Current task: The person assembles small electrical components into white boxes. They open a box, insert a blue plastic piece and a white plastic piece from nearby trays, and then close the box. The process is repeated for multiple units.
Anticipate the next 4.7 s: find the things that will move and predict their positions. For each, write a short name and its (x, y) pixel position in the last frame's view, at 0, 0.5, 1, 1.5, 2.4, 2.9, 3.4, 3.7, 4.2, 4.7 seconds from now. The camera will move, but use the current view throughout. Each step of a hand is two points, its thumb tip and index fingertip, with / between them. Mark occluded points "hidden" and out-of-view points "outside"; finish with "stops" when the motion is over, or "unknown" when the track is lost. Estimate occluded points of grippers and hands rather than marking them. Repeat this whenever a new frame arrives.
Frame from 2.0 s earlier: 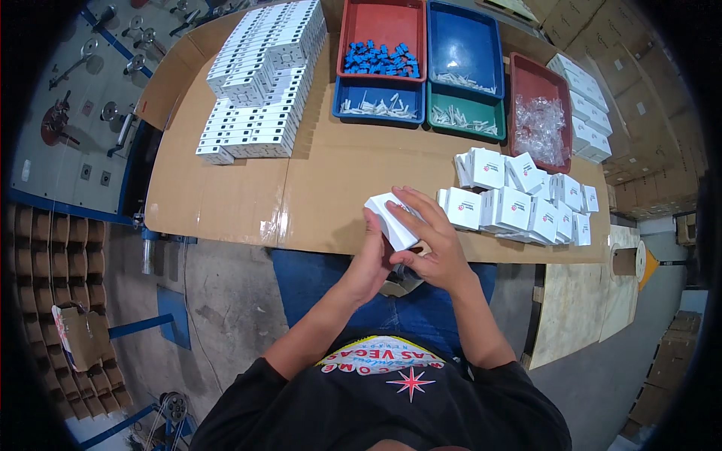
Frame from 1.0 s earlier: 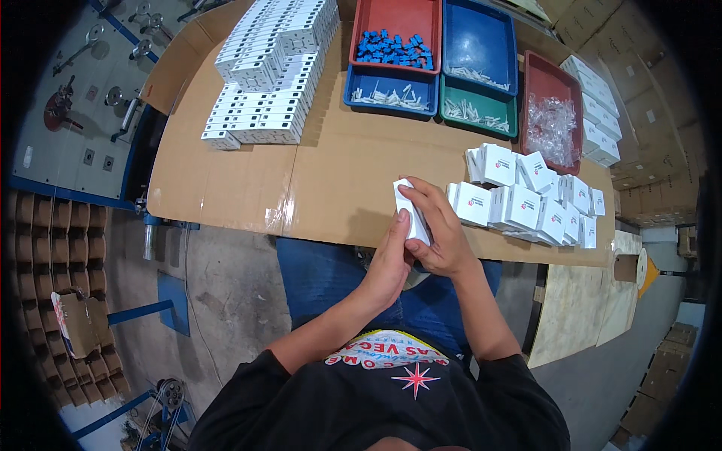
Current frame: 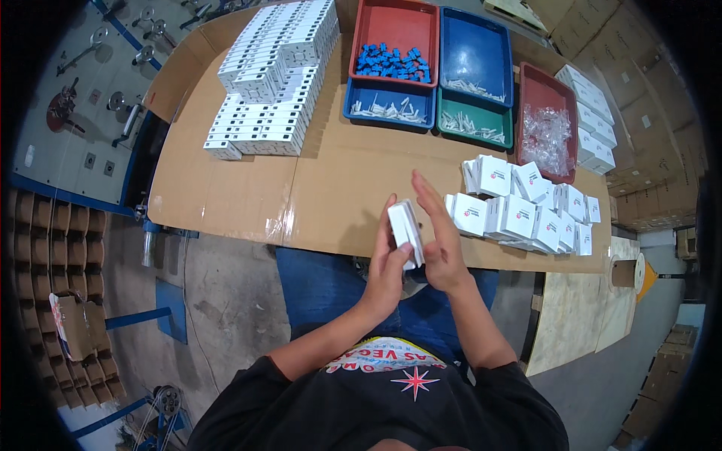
white plastic box base: (402, 233) (393, 229) (385, 240) (386, 229) (385, 224) (384, 226) (379, 231) (371, 235) (384, 241) (384, 243)
white square box lid: (413, 232) (400, 228) (393, 239) (395, 227) (395, 226) (394, 226) (389, 231) (380, 233) (393, 241) (394, 245)
left hand: (404, 244)/(395, 204) (405, 261)/(380, 206) (392, 274)/(372, 220) (396, 267)/(360, 212) (373, 234)/(376, 191) (387, 258)/(371, 196) (370, 252)/(371, 201) (342, 212)/(377, 192) (364, 220)/(404, 217) (368, 225)/(399, 220)
right hand: (416, 248)/(415, 184) (395, 247)/(390, 202) (396, 254)/(381, 219) (414, 250)/(396, 194) (383, 250)/(385, 203) (390, 256)/(381, 218) (382, 257)/(377, 222) (367, 261)/(374, 202) (376, 284)/(381, 211) (380, 285)/(378, 217)

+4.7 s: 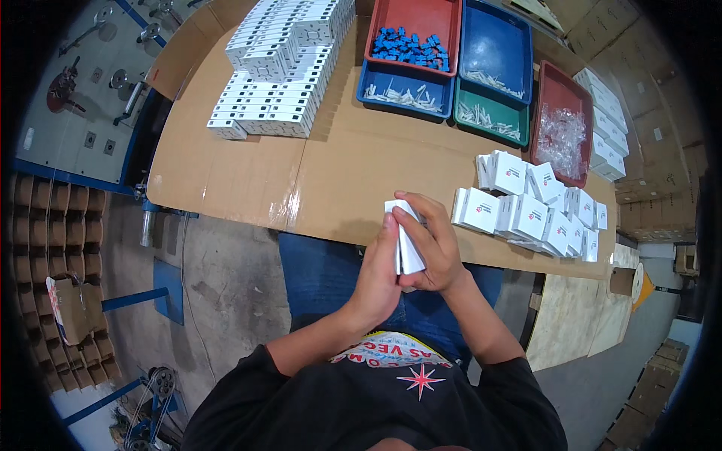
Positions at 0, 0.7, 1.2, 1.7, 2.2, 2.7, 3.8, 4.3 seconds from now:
white plastic box base: (397, 237) (380, 217) (388, 221) (389, 226) (392, 208) (406, 219) (409, 224) (416, 214)
white square box lid: (407, 239) (394, 213) (402, 217) (403, 218) (404, 213) (418, 225) (418, 221) (434, 213)
left hand: (381, 216)/(412, 213) (354, 192)/(403, 195) (370, 193)/(410, 195) (376, 196)/(412, 198) (398, 224)/(387, 183) (419, 248)/(390, 188) (421, 261)/(400, 187) (537, 426)/(565, 437)
right hand: (391, 281)/(393, 209) (385, 249)/(401, 199) (393, 248)/(394, 197) (399, 243)/(399, 198) (398, 245)/(398, 190) (412, 250)/(400, 205) (416, 235)/(413, 184) (430, 222)/(418, 179)

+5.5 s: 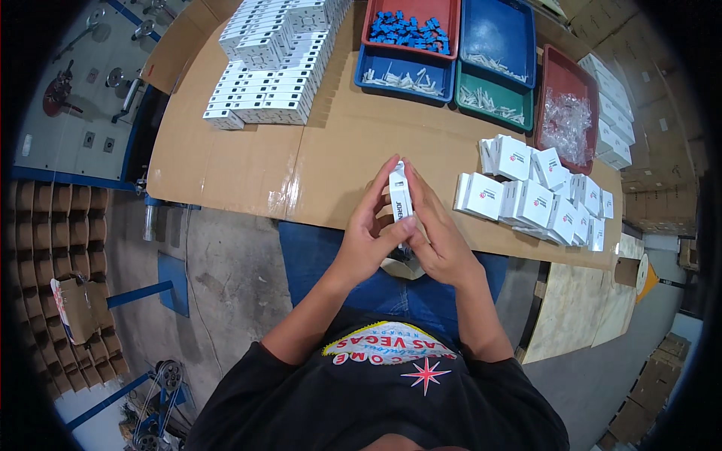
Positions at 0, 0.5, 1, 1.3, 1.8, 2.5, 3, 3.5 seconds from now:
white plastic box base: (399, 201) (396, 210) (389, 217) (389, 212) (406, 214) (399, 208) (398, 208) (405, 210)
white square box lid: (407, 201) (404, 209) (398, 212) (398, 206) (414, 211) (407, 207) (407, 212) (413, 232)
left hand: (411, 216)/(389, 159) (404, 216)/(394, 171) (398, 219)/(383, 179) (401, 220)/(378, 173) (418, 251)/(391, 173) (393, 215)/(397, 176) (387, 208)/(399, 174) (396, 213)/(412, 188)
right hand: (402, 228)/(409, 169) (405, 228)/(404, 179) (404, 226)/(397, 186) (405, 225)/(398, 182) (407, 230)/(407, 176) (397, 252)/(397, 206) (398, 251)/(406, 190) (405, 256)/(420, 202)

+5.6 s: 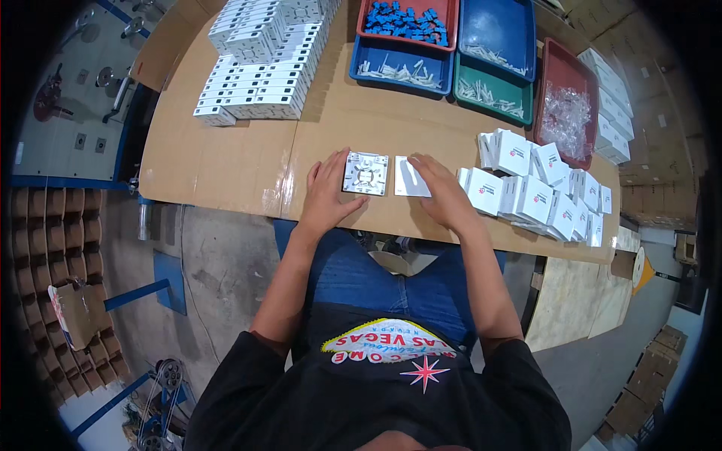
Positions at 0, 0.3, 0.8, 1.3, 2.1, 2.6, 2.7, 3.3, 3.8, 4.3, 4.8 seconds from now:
small clear plastic bag: hidden hidden hidden (552, 117) (483, 184) (458, 189) (454, 190) (452, 192) (447, 195) (439, 201) (434, 198)
left hand: (365, 199)/(347, 151) (360, 194)/(339, 151) (354, 188)/(337, 152) (352, 187)/(336, 152) (479, 179)/(479, 172) (452, 173)/(448, 186) (447, 172)/(442, 183) (446, 184)/(440, 187) (443, 188)/(436, 190) (438, 191)/(432, 189) (432, 191)/(429, 185)
right hand: (424, 196)/(411, 161) (469, 155)/(474, 155) (552, 112)/(550, 115) (548, 107)/(548, 107) (502, 189)/(501, 187) (485, 197)/(483, 195) (481, 198)/(479, 199) (468, 194)/(469, 189) (455, 196)/(456, 197) (447, 203)/(445, 204) (444, 208)/(440, 202)

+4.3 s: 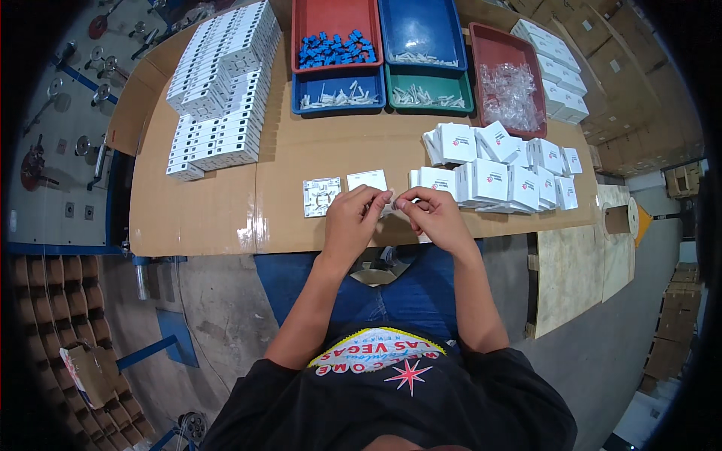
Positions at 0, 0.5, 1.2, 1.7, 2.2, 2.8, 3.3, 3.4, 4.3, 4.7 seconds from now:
small clear plastic bag: (391, 206) (387, 205) (379, 210) (379, 213) (372, 212) (358, 213) (356, 205) (356, 205) (356, 212) (350, 215)
small white plastic piece: hidden hidden hidden hidden hidden hidden hidden (438, 87) (366, 205) (354, 216)
left hand: (387, 196)/(383, 197) (382, 198)/(380, 194) (384, 221)/(380, 195) (387, 222)/(385, 196) (382, 216)/(377, 198) (373, 218)/(364, 197) (368, 210)/(358, 191) (369, 211)/(358, 191) (367, 222)/(355, 194) (362, 222)/(350, 196)
right hand: (399, 206)/(399, 207) (398, 211)/(394, 207) (395, 211)/(386, 202) (392, 209)/(393, 205) (422, 144)/(421, 142) (433, 96)/(429, 89) (445, 87)/(442, 84) (442, 90)/(440, 86) (371, 210)/(371, 200) (366, 210)/(361, 206)

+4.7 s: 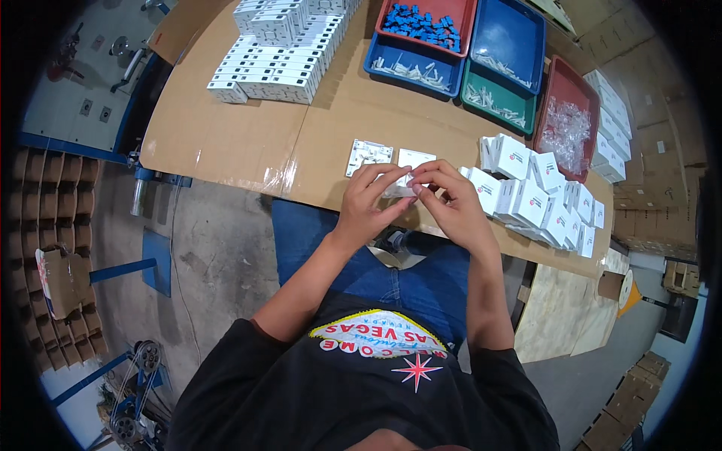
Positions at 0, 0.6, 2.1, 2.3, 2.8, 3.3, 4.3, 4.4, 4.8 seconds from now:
small clear plastic bag: (400, 188) (343, 152) (349, 154) (356, 155) (352, 154) (325, 140) (342, 151) (351, 154) (353, 158)
small white plastic piece: hidden hidden (410, 115) (380, 146) (380, 155) (379, 158) (378, 164) (384, 151) (365, 151)
left hand: (408, 199)/(407, 169) (352, 155)/(342, 136) (360, 159)/(350, 138) (363, 161)/(355, 138) (363, 156)/(353, 137) (325, 138)/(325, 127) (354, 155)/(342, 134) (359, 160)/(348, 138) (362, 165)/(354, 140)
right hand: (420, 189)/(415, 183) (443, 96)/(443, 93) (415, 106)/(411, 114) (381, 138)/(384, 145) (376, 150)/(376, 149) (337, 197)/(339, 178) (366, 165)/(367, 159) (369, 153)/(371, 146) (366, 149)/(370, 150)

